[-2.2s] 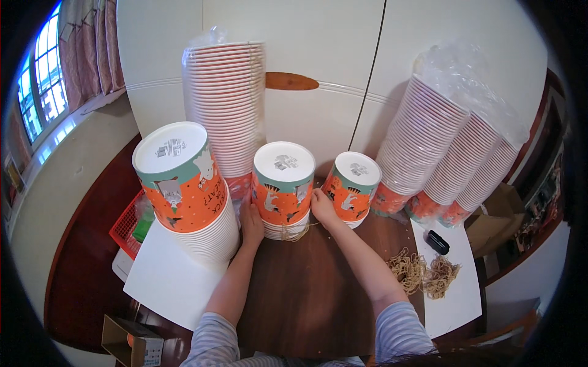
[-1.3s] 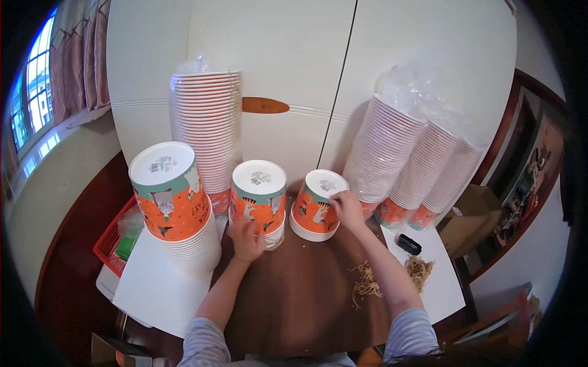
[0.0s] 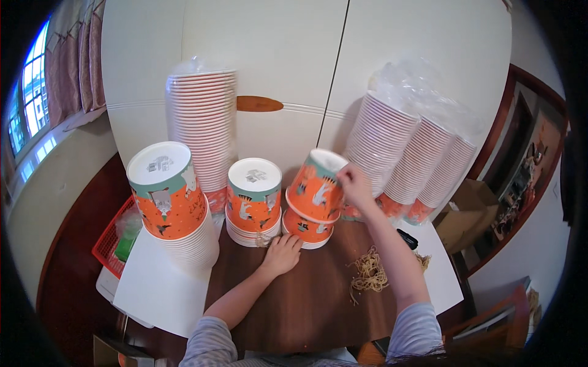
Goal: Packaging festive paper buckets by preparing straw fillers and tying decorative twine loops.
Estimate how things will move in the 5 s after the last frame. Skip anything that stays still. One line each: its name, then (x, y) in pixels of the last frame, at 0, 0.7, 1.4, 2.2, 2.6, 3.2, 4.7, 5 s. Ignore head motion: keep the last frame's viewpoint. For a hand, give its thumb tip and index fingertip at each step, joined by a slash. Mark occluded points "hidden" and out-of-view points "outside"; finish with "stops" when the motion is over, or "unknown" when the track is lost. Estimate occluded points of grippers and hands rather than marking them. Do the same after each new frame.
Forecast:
orange Halloween paper bucket: (317, 186) (339, 251) (308, 275) (337, 272) (326, 273) (333, 262) (321, 262) (307, 267)
piece of twine: hidden hidden hidden (387, 251) (357, 253) (356, 246) (352, 261) (341, 272)
left hand: (298, 253)/(299, 241) (300, 242)/(299, 226) (276, 267)/(284, 254) (322, 270)/(322, 259) (341, 312)/(334, 303) (312, 283)/(312, 277) (318, 288)/(318, 283) (323, 282)/(320, 277)
right hand: (340, 175)/(341, 175) (373, 246)/(364, 244) (355, 264)/(355, 256) (385, 240)/(385, 238) (358, 252)/(357, 249) (363, 248)/(361, 242) (353, 260)/(349, 253) (345, 273)/(343, 269)

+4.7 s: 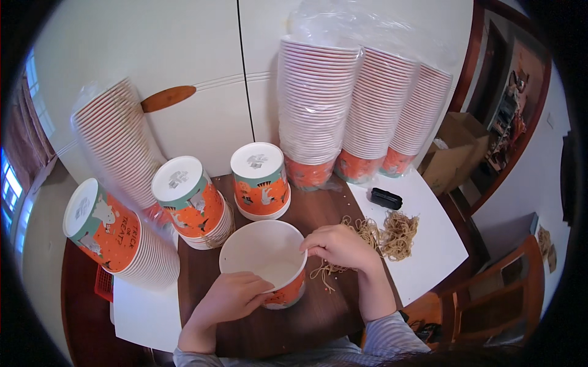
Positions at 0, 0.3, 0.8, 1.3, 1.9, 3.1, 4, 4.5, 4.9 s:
piece of twine: (307, 252) (301, 264) (300, 260) (297, 250) (294, 262) (308, 245) (305, 252) (303, 250) (299, 249)
left hand: (268, 294)/(268, 287) (277, 282)/(276, 275) (296, 266)/(292, 263) (283, 257)/(285, 261) (294, 273)/(296, 264) (305, 254)/(306, 251) (300, 252)/(296, 249) (303, 251)/(296, 245) (294, 253)/(288, 247)
right hand: (308, 251)/(302, 243) (306, 264)/(302, 261) (307, 263)/(301, 260) (313, 258)/(306, 246) (304, 260)/(299, 261) (319, 245)/(314, 239) (314, 270)/(311, 266) (310, 254)/(308, 248) (310, 252)/(311, 247)

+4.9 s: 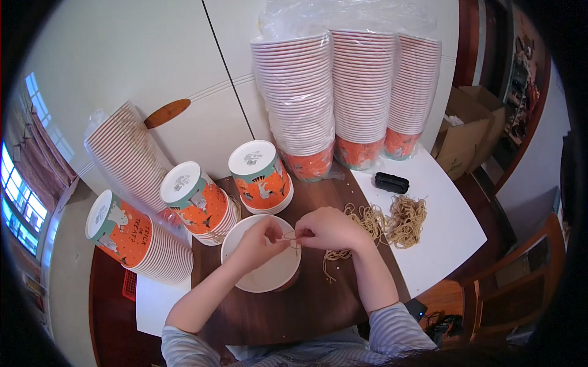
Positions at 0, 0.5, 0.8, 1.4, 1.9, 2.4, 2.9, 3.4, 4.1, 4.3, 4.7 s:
left hand: (287, 244)/(281, 238) (294, 251)/(294, 243) (289, 247)/(288, 242) (288, 244)/(287, 239) (288, 243)/(290, 241) (291, 244)/(292, 242) (290, 243)/(291, 242) (285, 237)/(288, 237) (285, 234)/(288, 236) (283, 235)/(287, 232) (291, 237)/(293, 234)
right hand: (302, 241)/(303, 237) (300, 244)/(301, 239) (300, 242)/(300, 237) (299, 242)/(298, 236) (299, 241)/(300, 235) (299, 240)/(300, 235) (300, 241)/(300, 235) (302, 232)/(298, 216) (298, 237)/(294, 228) stops

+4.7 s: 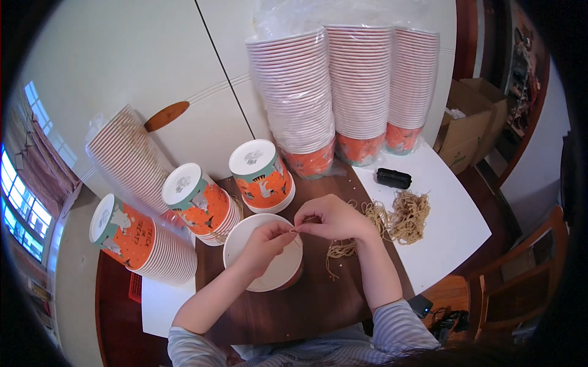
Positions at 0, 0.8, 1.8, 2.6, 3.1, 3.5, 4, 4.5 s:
left hand: (292, 235)/(294, 232) (288, 230)/(291, 231) (285, 230)/(290, 230) (284, 228)/(286, 229) (282, 226)/(285, 228) (282, 226)/(284, 229) (284, 228)/(287, 230) (286, 228)/(289, 229)

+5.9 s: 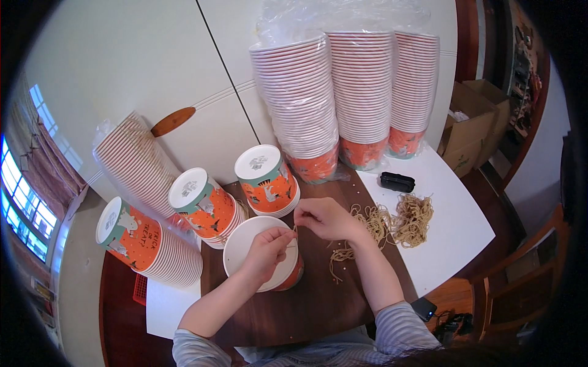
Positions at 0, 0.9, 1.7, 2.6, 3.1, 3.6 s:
piece of twine: (295, 235) (288, 235) (308, 312) (309, 313) (295, 334) (277, 337)
left hand: (290, 235)/(294, 236) (283, 240)/(284, 239) (301, 323)/(302, 316) (306, 317)/(310, 316) (286, 303)/(287, 303) (261, 295)/(265, 296)
right hand: (298, 221)/(300, 217) (292, 222)/(294, 219) (316, 326)/(313, 321) (323, 334)/(315, 329) (310, 352)/(307, 347) (295, 360)/(295, 356)

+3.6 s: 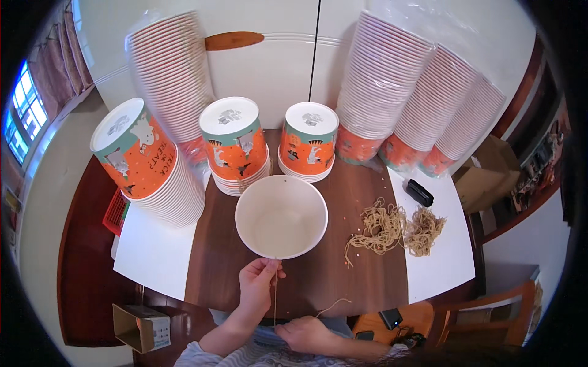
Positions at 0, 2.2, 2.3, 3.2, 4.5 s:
orange Halloween paper bucket: (281, 217) (266, 243) (267, 244) (275, 239) (276, 250)
piece of twine: (276, 310) (329, 286) (328, 281) (324, 254) (299, 262)
left hand: (275, 261)/(278, 263) (228, 229)/(235, 223) (230, 228)/(236, 223) (255, 267)/(258, 265) (290, 278)/(289, 272)
right hand: (283, 337)/(284, 333) (362, 272)/(356, 271) (357, 272)/(351, 270) (327, 240)/(317, 237) (308, 263)/(308, 261)

